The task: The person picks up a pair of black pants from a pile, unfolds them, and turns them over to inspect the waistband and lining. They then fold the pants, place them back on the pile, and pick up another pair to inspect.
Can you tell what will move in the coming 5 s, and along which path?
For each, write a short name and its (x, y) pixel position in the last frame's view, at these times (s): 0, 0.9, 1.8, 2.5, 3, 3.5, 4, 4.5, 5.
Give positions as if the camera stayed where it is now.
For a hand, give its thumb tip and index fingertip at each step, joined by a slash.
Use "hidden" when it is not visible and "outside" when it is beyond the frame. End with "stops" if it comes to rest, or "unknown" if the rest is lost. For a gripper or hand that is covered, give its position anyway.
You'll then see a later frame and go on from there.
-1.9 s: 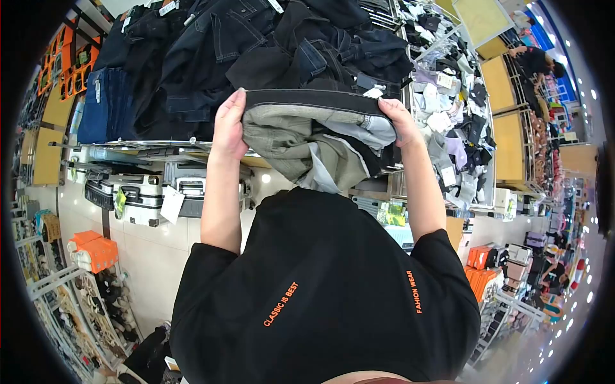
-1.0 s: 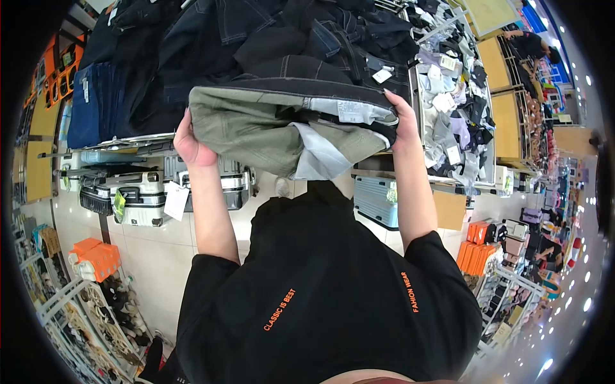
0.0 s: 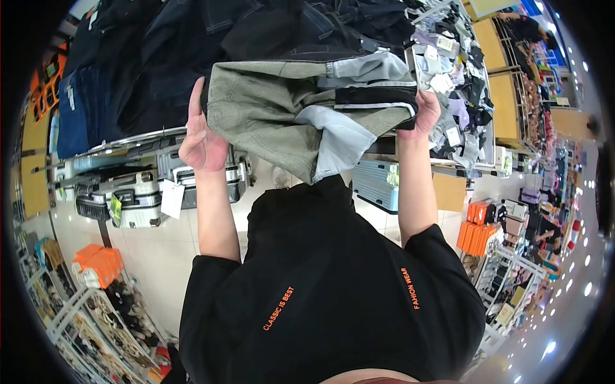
black jeans with olive lining: (309, 113) (365, 62) (381, 67) (412, 67) (395, 88) (409, 82) (431, 40) (351, 51) (353, 36)
left hand: (202, 133)/(206, 80) (278, 51)/(272, 20) (370, 35)/(348, 8) (409, 67)/(400, 49) (398, 38)/(381, 44) (373, 41)/(375, 40) outside (213, 12)/(219, 3) (235, 8)/(220, 3)
right hand: (429, 94)/(407, 69) (432, 63)/(426, 47) (412, 63)/(420, 49) (419, 79)/(426, 60) (399, 102)/(397, 93) (440, 104)/(442, 101) (476, 57)/(485, 67) (400, 110)/(390, 97) (402, 92)/(395, 84)

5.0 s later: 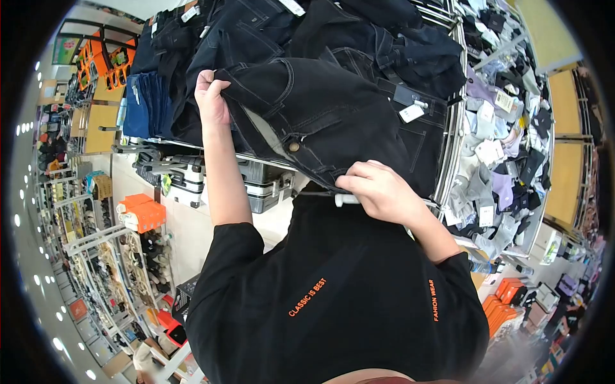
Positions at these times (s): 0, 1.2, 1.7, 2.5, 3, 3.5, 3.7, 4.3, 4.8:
black jeans with olive lining: (322, 117) (234, 88) (239, 92) (232, 67) (253, 60) (249, 52) (268, 56) (313, 72) (322, 78)
left hand: (226, 81)/(209, 81) (199, 100)/(186, 90) (183, 95)/(185, 94) (176, 45)/(162, 42) (261, 125)/(261, 117) (233, 133)/(219, 134) (235, 134)/(224, 133) (261, 160)/(267, 135) (305, 147)/(301, 138)
right hand: (356, 191)/(341, 185) (293, 79)/(312, 75) (326, 56)/(328, 58) (314, 77)/(348, 67) (357, 102)/(357, 110) (419, 1)/(438, 4) (413, 8)/(426, 7) (458, 171)/(459, 171) (350, 165)/(350, 164)

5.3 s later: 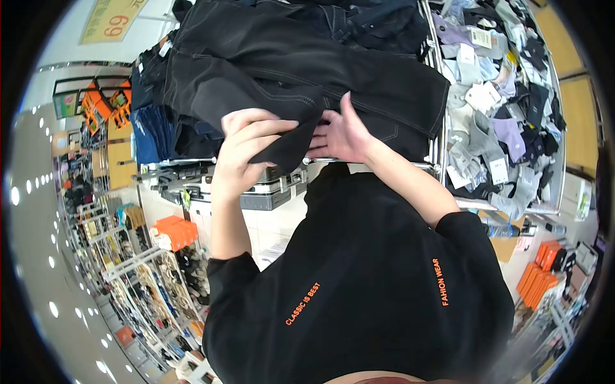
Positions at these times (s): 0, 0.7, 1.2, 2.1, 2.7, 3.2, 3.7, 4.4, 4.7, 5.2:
black jeans with olive lining: (283, 77) (332, 82) (324, 67) (290, 71) (281, 75) (263, 66) (236, 61) (245, 63) (265, 62) (297, 67)
left hand: (279, 162)/(282, 137) (329, 153)/(341, 143) (402, 125)/(402, 107) (335, 93)/(342, 102) (321, 95)/(338, 94) (289, 79)/(318, 74) (260, 68)/(269, 54) (282, 88)/(301, 70) (317, 112)/(327, 98) (379, 83)/(382, 62)
right hand: (344, 91)/(307, 114) (441, 127)/(447, 128) (427, 95)/(431, 92) (397, 102)/(390, 93) (406, 78)/(387, 78) (398, 72)/(379, 69) (330, 101)/(327, 91) (369, 61)/(344, 56) (395, 111)/(401, 97) (438, 110)/(434, 103)

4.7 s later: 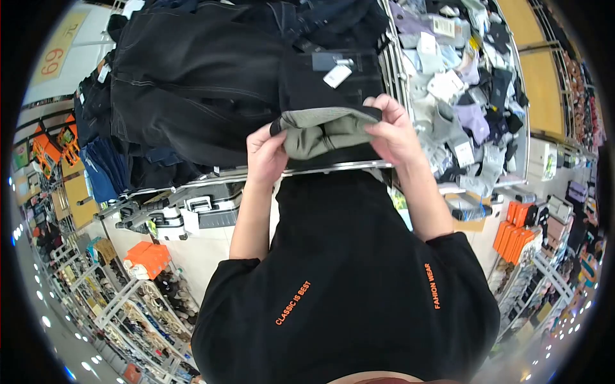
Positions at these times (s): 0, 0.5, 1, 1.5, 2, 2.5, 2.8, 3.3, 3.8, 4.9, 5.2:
black jeans with olive lining: (216, 88) (252, 86) (254, 82) (234, 92) (170, 127) (140, 151) (154, 166) (149, 172) (161, 182) (183, 201) (179, 203)
left hand: (282, 136)/(291, 120) (346, 95)/(347, 70) (348, 153)/(346, 138) (357, 154)/(351, 141) (300, 192)/(312, 193) (254, 231)/(249, 226) (233, 245)/(227, 240) (218, 245)/(216, 242) (211, 235)/(210, 217) (192, 227)/(197, 223) (195, 250)/(180, 214)
right hand: (370, 130)/(376, 114) (407, 113)/(401, 105) (373, 134)/(384, 126) (357, 156)/(367, 154) (303, 176)/(302, 169) (243, 227)/(243, 219) (230, 243)/(235, 240) (214, 238)/(220, 238) (212, 230)/(219, 228) (237, 219)/(226, 225) (247, 224)/(236, 224)

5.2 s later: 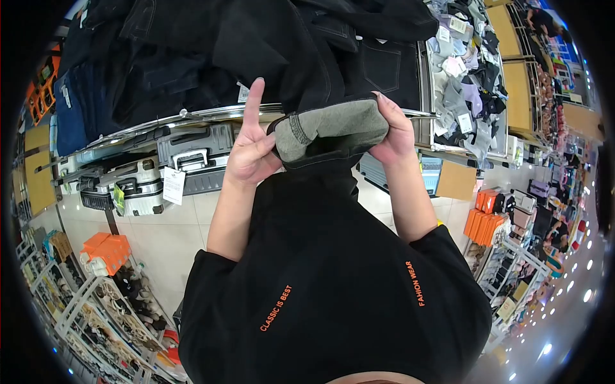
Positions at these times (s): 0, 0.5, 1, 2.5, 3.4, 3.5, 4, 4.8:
black jeans with olive lining: (283, 56) (292, 25) outside outside (371, 6) (378, 6) (402, 14) (339, 11)
left hand: (274, 138)/(263, 81) (327, 118)/(314, 54) (362, 74)/(350, 26) (418, 63)/(416, 56) (415, 78)/(409, 76) (429, 84)/(425, 81) (464, 81)/(466, 74) (237, 17)/(223, 21)
right hand: (379, 97)/(366, 95) (393, 92)/(386, 56) (394, 91)/(399, 45) (443, 18)/(453, 19) (446, 69)/(441, 72) (436, 71)/(432, 69) (476, 87)/(471, 83) (422, 102)/(425, 88)

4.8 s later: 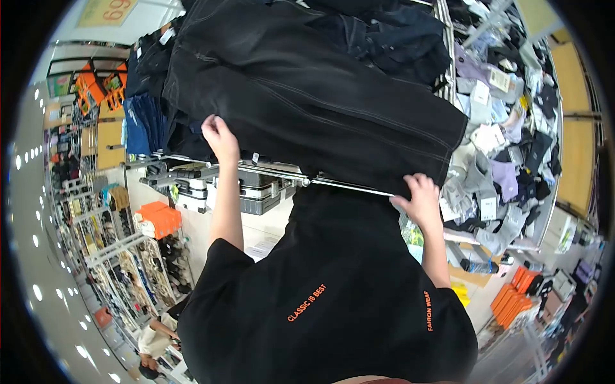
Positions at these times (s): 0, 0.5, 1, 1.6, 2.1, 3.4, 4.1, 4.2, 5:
black jeans with olive lining: (303, 101) (258, 87) (227, 77) (303, 56) (294, 62) (325, 72) (261, 54) (253, 61) (231, 62)
left hand: (218, 117)/(213, 116) (165, 91)/(164, 99) (145, 94)/(146, 87) outside outside/(197, 1) outside (127, 29)/(135, 25) (126, 35)/(131, 35) (104, 75)/(123, 63)
right hand: (399, 196)/(408, 180) (411, 202)/(408, 196) (456, 207)/(458, 201) (485, 146)/(492, 151) (464, 130)/(463, 126) (481, 124)/(477, 125) (485, 156)/(495, 137) (480, 165)/(485, 147) (487, 172)/(490, 166)

